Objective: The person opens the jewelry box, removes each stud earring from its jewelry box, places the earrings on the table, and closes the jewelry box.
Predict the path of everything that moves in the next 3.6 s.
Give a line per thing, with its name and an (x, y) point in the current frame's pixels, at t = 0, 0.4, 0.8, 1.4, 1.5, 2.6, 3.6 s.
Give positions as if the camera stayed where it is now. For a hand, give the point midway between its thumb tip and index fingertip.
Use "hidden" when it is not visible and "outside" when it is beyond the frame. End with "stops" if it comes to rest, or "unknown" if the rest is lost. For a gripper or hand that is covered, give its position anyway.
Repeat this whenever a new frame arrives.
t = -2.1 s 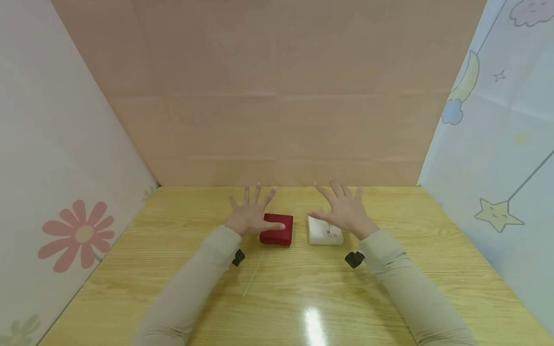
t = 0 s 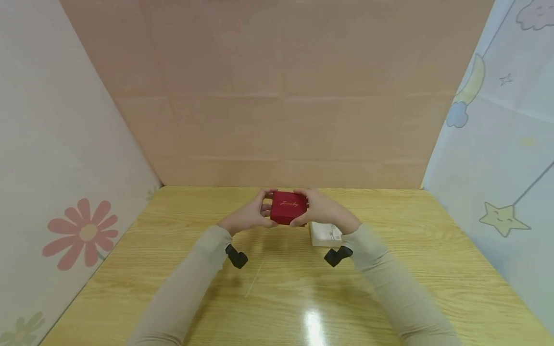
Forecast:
red jewelry box base: (287, 217) (299, 211) (301, 215) (302, 216) (303, 217) (304, 220) (296, 207)
red jewelry box lid: (288, 206) (299, 199) (301, 203) (303, 204) (304, 205) (304, 206) (349, 185)
left hand: (282, 209) (291, 204) (293, 207) (296, 209) (296, 209) (298, 212) (288, 210)
right hand: (296, 208) (306, 200) (310, 205) (302, 208) (302, 209) (303, 215) (349, 183)

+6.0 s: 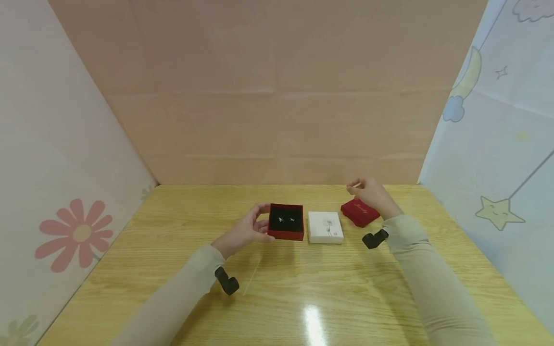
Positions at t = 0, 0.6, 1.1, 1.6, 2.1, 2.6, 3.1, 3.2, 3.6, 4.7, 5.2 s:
red jewelry box base: (286, 222) (289, 253) stops
small silver stud earring: (292, 220) (294, 251) stops
small silver stud earring: (280, 219) (284, 248) stops
left hand: (278, 224) (281, 254) stops
right hand: (353, 189) (353, 191) (353, 194) (350, 194) (337, 199) (295, 239) (293, 250) (293, 251) (297, 254) stops

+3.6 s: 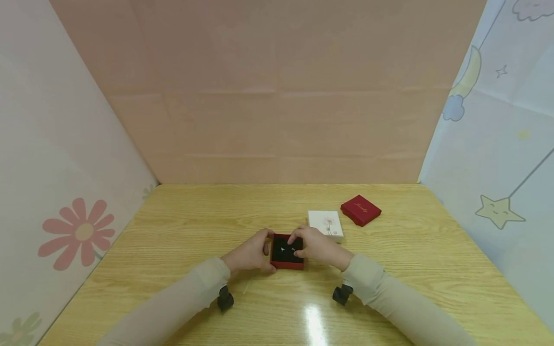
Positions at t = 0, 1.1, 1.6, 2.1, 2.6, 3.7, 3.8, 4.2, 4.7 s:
small silver stud earring: (293, 249) (293, 250) (293, 250) (295, 237) (310, 250) (310, 259) stops
right hand: (297, 253) (297, 256) (297, 253) (301, 242) (316, 254) (316, 264) (316, 264) (315, 264) (305, 254)

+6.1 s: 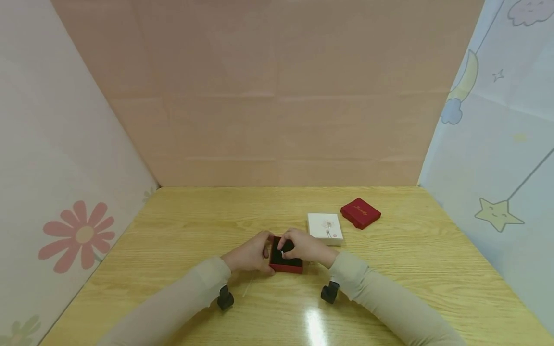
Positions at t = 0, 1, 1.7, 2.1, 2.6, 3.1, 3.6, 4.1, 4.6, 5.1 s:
small silver stud earring: (282, 253) (282, 253) (282, 252) (288, 235) (308, 230) (312, 255) (311, 262) stops
right hand: (285, 258) (285, 258) (285, 256) (293, 239) (314, 234) (318, 260) (317, 267) stops

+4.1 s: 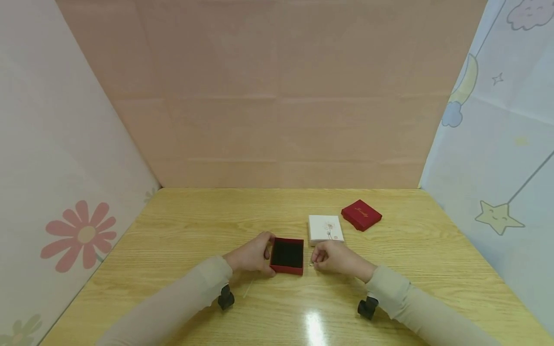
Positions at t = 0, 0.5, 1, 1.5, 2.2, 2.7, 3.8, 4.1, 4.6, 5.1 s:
red jewelry box base: (287, 256) (287, 256) (287, 256) (287, 256) (287, 257) (290, 236) (292, 217) stops
left hand: (280, 260) (279, 261) (279, 260) (280, 261) (279, 261) (282, 240) (283, 221) (285, 222) stops
right hand: (319, 269) (319, 269) (319, 269) (320, 269) (320, 266) (321, 266) (321, 265) (333, 235) (355, 200) (359, 212)

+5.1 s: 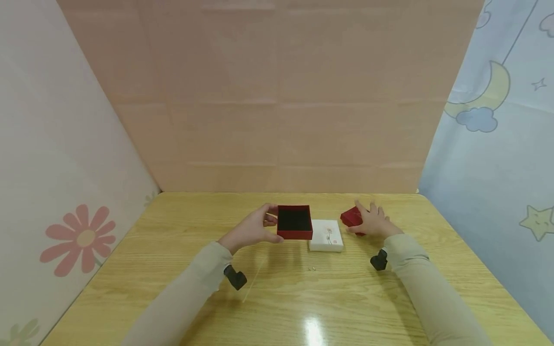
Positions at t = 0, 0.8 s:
red jewelry box lid: (356, 220) (345, 195)
right hand: (357, 216) (349, 193)

